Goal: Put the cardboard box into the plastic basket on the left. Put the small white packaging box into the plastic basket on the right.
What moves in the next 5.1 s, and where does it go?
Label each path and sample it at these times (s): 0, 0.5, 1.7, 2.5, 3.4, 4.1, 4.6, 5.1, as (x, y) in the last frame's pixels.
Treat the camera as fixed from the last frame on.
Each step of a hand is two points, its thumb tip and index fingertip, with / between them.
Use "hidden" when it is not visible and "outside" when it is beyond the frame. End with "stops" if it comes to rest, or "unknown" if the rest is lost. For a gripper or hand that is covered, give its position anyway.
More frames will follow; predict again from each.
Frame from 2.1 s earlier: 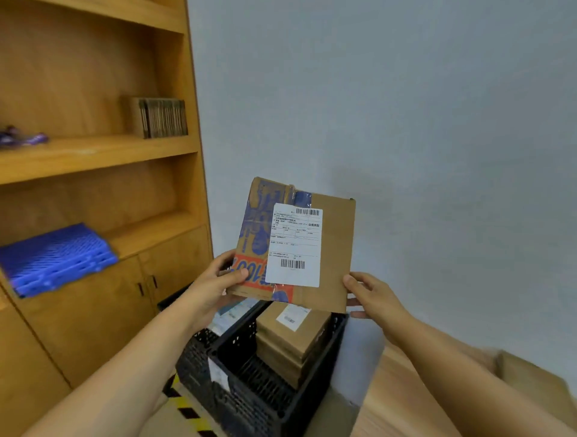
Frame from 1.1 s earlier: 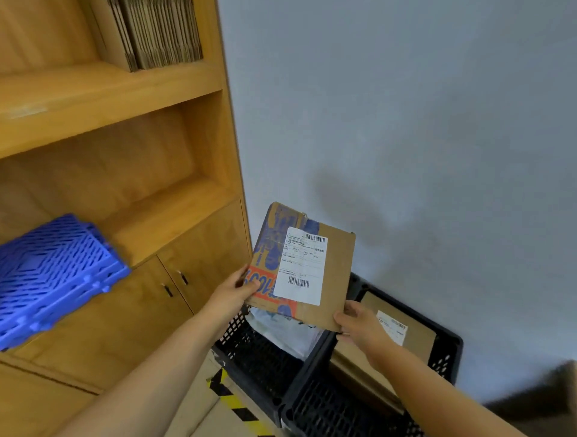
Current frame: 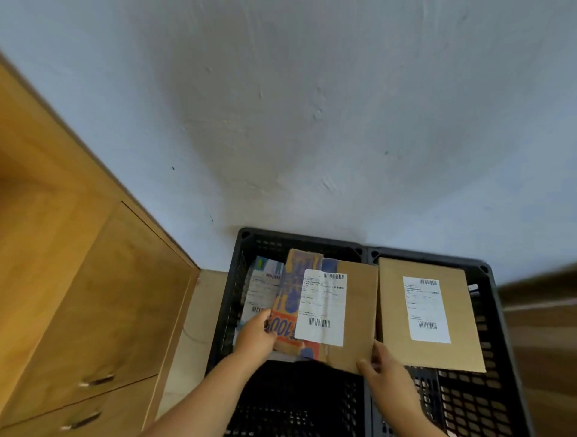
cardboard box with blue and red print: (323, 309) (307, 300) (304, 301) (306, 302) (314, 310) (314, 310) hidden hidden
left hand: (274, 331)/(279, 311) (265, 324)/(268, 305) (269, 330)/(269, 291) (261, 327)/(279, 299) (338, 338)/(338, 336) outside outside outside
right hand: (358, 358)/(361, 338) (336, 334)/(348, 310) (321, 336)/(304, 301) (318, 334)/(304, 304) (482, 417)/(466, 367) outside outside outside

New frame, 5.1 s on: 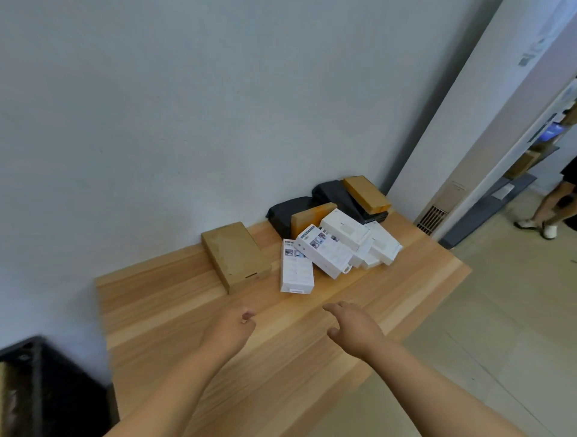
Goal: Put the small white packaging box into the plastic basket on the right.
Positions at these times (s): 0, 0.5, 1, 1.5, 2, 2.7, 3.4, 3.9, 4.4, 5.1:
small white box with hang tab: (324, 250) (324, 250) (321, 246) (311, 224) (292, 174) (293, 120) (301, 104) (302, 89) (267, 132) outside
left hand: (252, 320)/(256, 311) (284, 259)/(282, 255) (301, 273)/(297, 271) (300, 249)/(292, 242) (287, 181)/(275, 181) (279, 122)/(271, 92) (281, 103)/(279, 84) (284, 132)/(264, 78) (255, 183)/(226, 139) outside
right hand: (328, 325)/(322, 299) (337, 265)/(337, 238) (322, 258)/(328, 227) (312, 237)/(319, 208) (295, 187)/(307, 148) (311, 127)/(298, 111) (317, 106)/(309, 80) (319, 127)/(309, 84) (290, 164)/(272, 122) (93, 427)/(30, 393)

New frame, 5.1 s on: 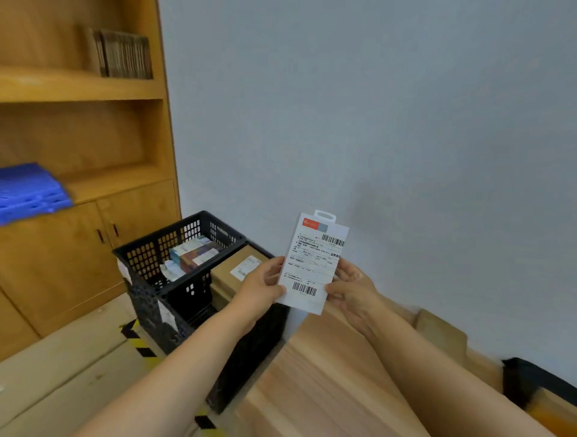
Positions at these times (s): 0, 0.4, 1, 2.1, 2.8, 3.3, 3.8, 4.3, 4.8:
small white box with hang tab: (312, 262) (205, 258) (192, 257) (202, 307) (201, 325) stops
left hand: (280, 291)/(288, 258) (164, 278)/(177, 252) (163, 258)/(176, 249) (191, 294)/(195, 294) (182, 323)/(195, 323) (188, 316)/(199, 319) (205, 274)/(212, 278) (227, 257)/(233, 263) (306, 355)/(315, 360)
right hand: (323, 292)/(325, 260) (202, 274)/(213, 253) (193, 257)/(196, 250) (199, 306)/(202, 309) (202, 324)/(208, 326) (208, 323)/(211, 323) (222, 290)/(219, 287) (238, 279)/(238, 276) (332, 392)/(334, 384)

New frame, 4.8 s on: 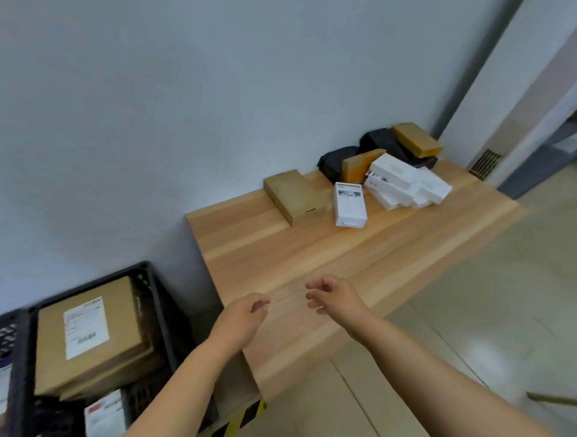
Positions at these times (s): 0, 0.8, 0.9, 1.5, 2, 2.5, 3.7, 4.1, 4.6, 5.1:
small white box with hang tab: (350, 205) (350, 205) (350, 205) (350, 205) (350, 199) (343, 138) (377, 36) (375, 29) (375, 32) (345, 96)
left hand: (265, 302)/(270, 295) (338, 228)/(341, 223) (337, 220)/(338, 216) (346, 205)/(351, 200) (358, 205)/(350, 199) (355, 154)/(347, 136) (375, 12)/(384, 14) (386, 36)/outside (380, 48)/outside (363, 115)/(361, 70)
right hand: (312, 294)/(306, 289) (393, 225)/(389, 222) (391, 216)/(387, 215) (370, 206)/(364, 204) (370, 199)/(362, 197) (370, 146)/(361, 135) (408, 19)/(393, 25) (405, 42)/(396, 16) (402, 52)/(396, 17) (371, 111)/(358, 88)

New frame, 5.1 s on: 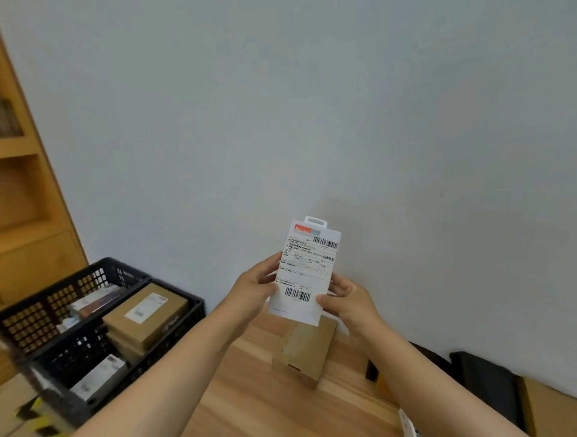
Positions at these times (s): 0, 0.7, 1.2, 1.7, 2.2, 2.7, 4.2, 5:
small white box with hang tab: (305, 270) (60, 311) outside (15, 287) (59, 307) (74, 336) (88, 352) (58, 308)
left hand: (271, 292)/(292, 252) (28, 333)/(45, 291) outside outside/(12, 281) (43, 318)/(63, 305) (64, 345)/(81, 336) (82, 362)/(92, 356) (88, 309)/(101, 310)
right hand: (317, 301)/(320, 271) (87, 329)/(103, 307) (2, 347)/(21, 328) (28, 307)/(41, 293) (70, 326)/(80, 318) (82, 351)/(87, 346) (94, 368)/(104, 371) (90, 324)/(100, 326)

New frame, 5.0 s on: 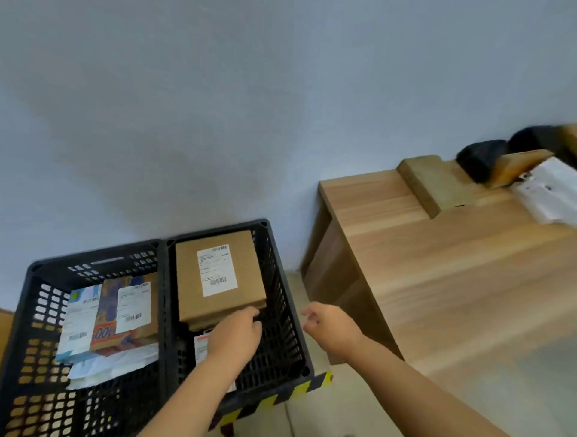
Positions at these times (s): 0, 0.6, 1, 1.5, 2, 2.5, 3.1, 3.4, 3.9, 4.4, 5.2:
small white box with grey device picture: (557, 176) (557, 176) (557, 176) (557, 176) (557, 176) (557, 176) outside outside outside outside outside
left hand: (258, 314)/(259, 303) (515, 307)/(503, 294) (568, 279)/(557, 273) outside (559, 194)/(551, 194) (571, 202)/(557, 200) outside outside outside outside outside
right hand: (304, 319)/(300, 313) outside/(556, 320) outside outside outside (576, 190)/outside outside outside outside outside outside

